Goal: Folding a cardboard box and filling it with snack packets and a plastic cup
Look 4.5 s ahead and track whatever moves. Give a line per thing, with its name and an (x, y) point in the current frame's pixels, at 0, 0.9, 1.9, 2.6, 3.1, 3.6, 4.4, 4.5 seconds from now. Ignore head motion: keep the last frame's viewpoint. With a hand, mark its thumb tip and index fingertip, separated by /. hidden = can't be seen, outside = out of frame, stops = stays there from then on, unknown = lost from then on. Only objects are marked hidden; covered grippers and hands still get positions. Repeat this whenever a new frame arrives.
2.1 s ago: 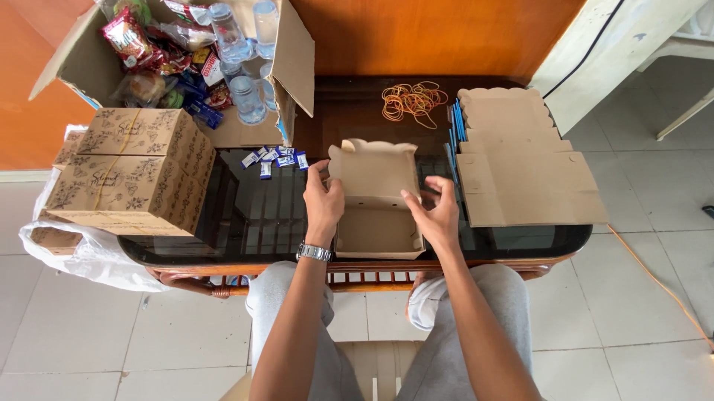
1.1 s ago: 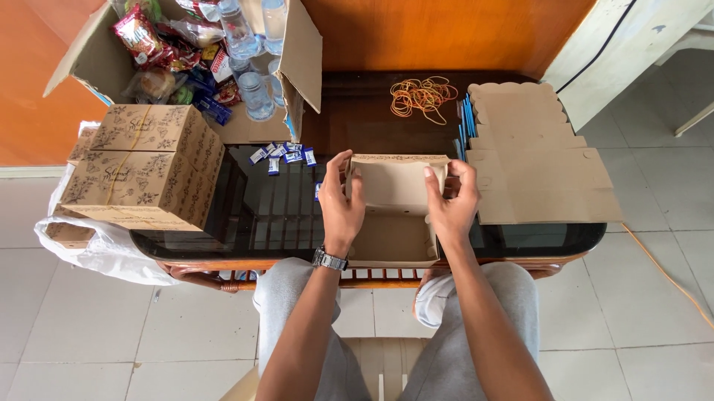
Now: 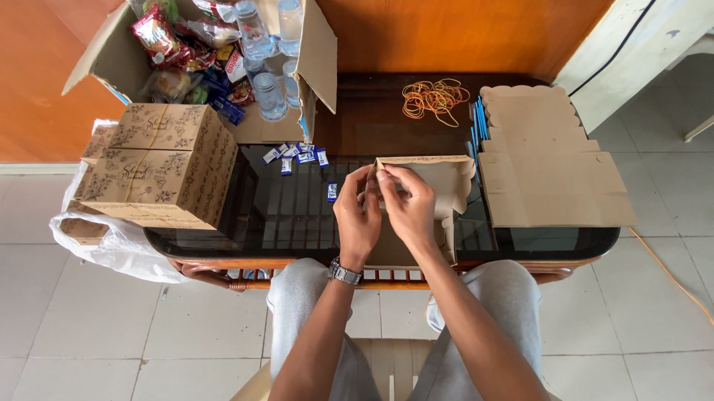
small brown cardboard box with scalloped lid: (424, 212) (421, 213) (431, 211) (429, 213) (427, 213) (405, 209) (395, 212) (393, 213)
left hand: (369, 184)/(372, 167) (373, 180)/(376, 177) (378, 181)/(386, 172) (386, 185)/(381, 169) (376, 176)/(373, 166) (358, 162)/(358, 157) (443, 182)/(442, 169) (435, 180)/(441, 171)
right hand: (381, 172)/(382, 168) (389, 180)/(385, 174) (393, 181)/(393, 175) (395, 183)/(394, 178) (400, 188)/(388, 174) (458, 178)/(475, 159) (454, 188)/(454, 173) (452, 188)/(450, 176)

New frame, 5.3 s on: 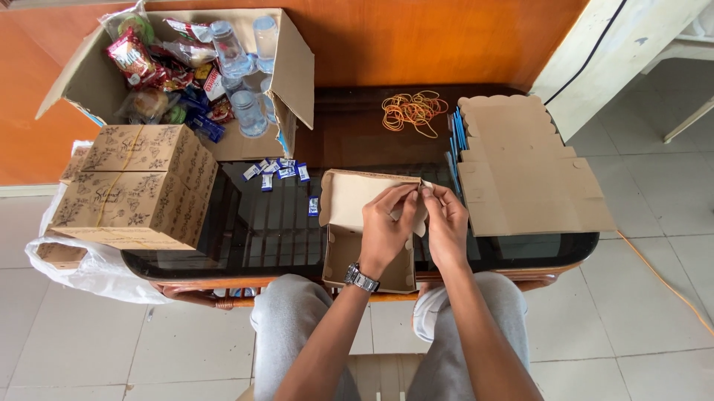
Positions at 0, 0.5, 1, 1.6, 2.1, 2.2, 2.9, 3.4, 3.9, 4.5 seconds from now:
left hand: (413, 194)/(418, 186) (419, 197)/(420, 184) (417, 197)/(417, 183) (411, 201)/(414, 191) (376, 217)/(384, 210) (368, 224)/(374, 222) (369, 223)/(374, 225) (353, 211)/(357, 213) (351, 206)/(353, 210) (350, 206)/(352, 208)
right hand: (429, 192)/(420, 190) (424, 190)/(417, 189) (425, 191)/(422, 189) (416, 193)/(420, 189) (417, 183)/(423, 179) (417, 183)/(424, 178) (386, 226)/(381, 224) (399, 215)/(394, 213) (403, 212)/(400, 210) (402, 209)/(398, 209)

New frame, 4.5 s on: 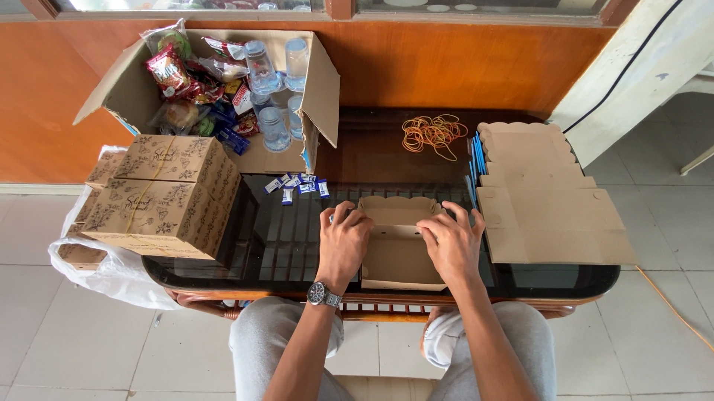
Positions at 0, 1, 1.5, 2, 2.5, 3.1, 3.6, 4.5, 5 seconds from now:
small brown cardboard box with scalloped lid: (400, 242) (402, 226) (403, 232) stops
clear plastic water cup: (274, 129) (274, 129) (258, 146) (357, 204) (426, 237) (423, 239) (422, 241) stops
left hand: (371, 224)/(373, 226) (283, 134)/(278, 100) (263, 150)/(242, 140) (370, 229)/(339, 225) (418, 279)/(411, 263) (398, 274)/(401, 276) (399, 271)/(404, 275) (402, 274)/(406, 270) (404, 279)/(407, 268)
right hand: (421, 230)/(418, 229) (415, 213)/(420, 204) (450, 197)/(454, 192) (430, 216)/(431, 194) (424, 236)/(442, 199) (413, 248)/(427, 220) (406, 253)/(428, 227) (407, 247)/(439, 206) (407, 242)/(439, 208)

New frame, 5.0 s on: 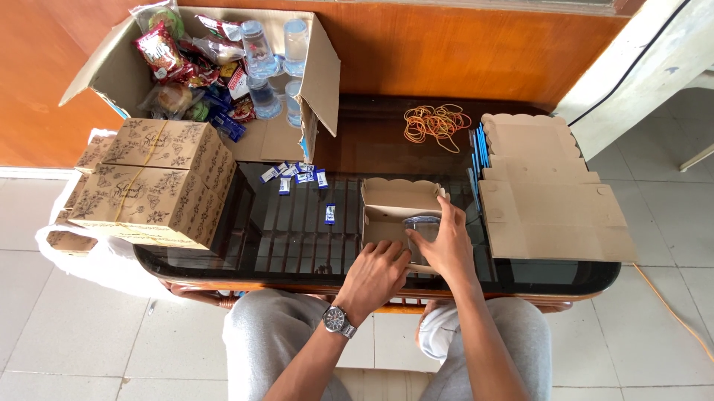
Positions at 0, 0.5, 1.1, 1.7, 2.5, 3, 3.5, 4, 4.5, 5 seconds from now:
red Pilus snack packet: (242, 110) (242, 110) (242, 110) (242, 110) (241, 103) (276, 138) (392, 234) (396, 231) (400, 235) (405, 240)
left hand: (403, 270)/(406, 260) (405, 255)/(403, 245) (336, 225)/(330, 220) (280, 140)/(282, 148) (262, 127)/(247, 110) (279, 146)/(250, 129) (389, 239)/(391, 226) (389, 230)/(379, 226) (388, 230)/(388, 227) (393, 226)/(398, 231)
right hand: (407, 234)/(440, 199) (412, 231)/(443, 201) (421, 224)/(442, 208) (446, 206)/(453, 203) (458, 200)/(459, 199) (450, 207)/(453, 200) (393, 246)/(397, 227) (409, 237)/(393, 238) (435, 226)/(430, 206) (416, 228)/(410, 232)

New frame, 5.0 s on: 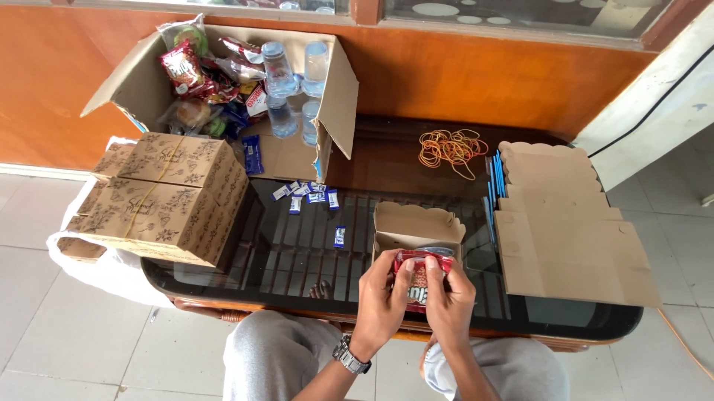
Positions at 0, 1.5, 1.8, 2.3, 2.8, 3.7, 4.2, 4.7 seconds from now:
red Pilus snack packet: (419, 280) (391, 269) (390, 269) (386, 273) (390, 276) stops
left hand: (408, 264)/(412, 267) (377, 253)/(375, 252) (378, 254)/(376, 253) (379, 253)/(378, 252) (379, 254)/(377, 252) (287, 182)/(275, 167) (285, 173)/(272, 171) (274, 174)/(258, 155)
right hand: (431, 264)/(423, 267) (392, 273)/(386, 258) (383, 274)/(386, 264) (391, 268)/(379, 268) (391, 261)/(379, 261) (406, 246)/(396, 240) (442, 240)/(430, 236) (440, 241)/(431, 236)

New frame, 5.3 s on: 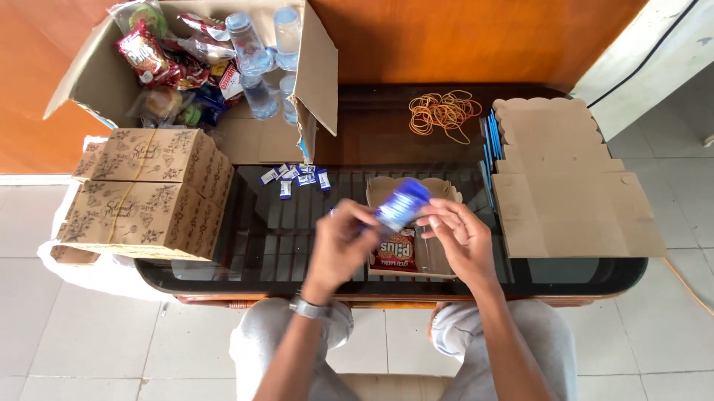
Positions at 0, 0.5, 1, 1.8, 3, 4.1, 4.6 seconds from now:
red Pilus snack packet: (395, 251) (403, 238) (391, 235) hidden (394, 242) hidden hidden
blue wafer snack packet: (402, 206) (431, 238) (408, 243) (403, 238) stops
left hand: (382, 231)/(379, 226) (424, 266)/(403, 263) (426, 294)/(395, 257) (420, 295)/(394, 251) (407, 298)/(387, 273) (403, 298)/(387, 272) (406, 296)/(389, 263)
right hand: (430, 220)/(426, 202) (423, 232)/(442, 207) (411, 239)/(411, 229) (412, 256)/(418, 268) (413, 260)/(406, 229) (407, 263)/(405, 237) (401, 262)/(410, 236)

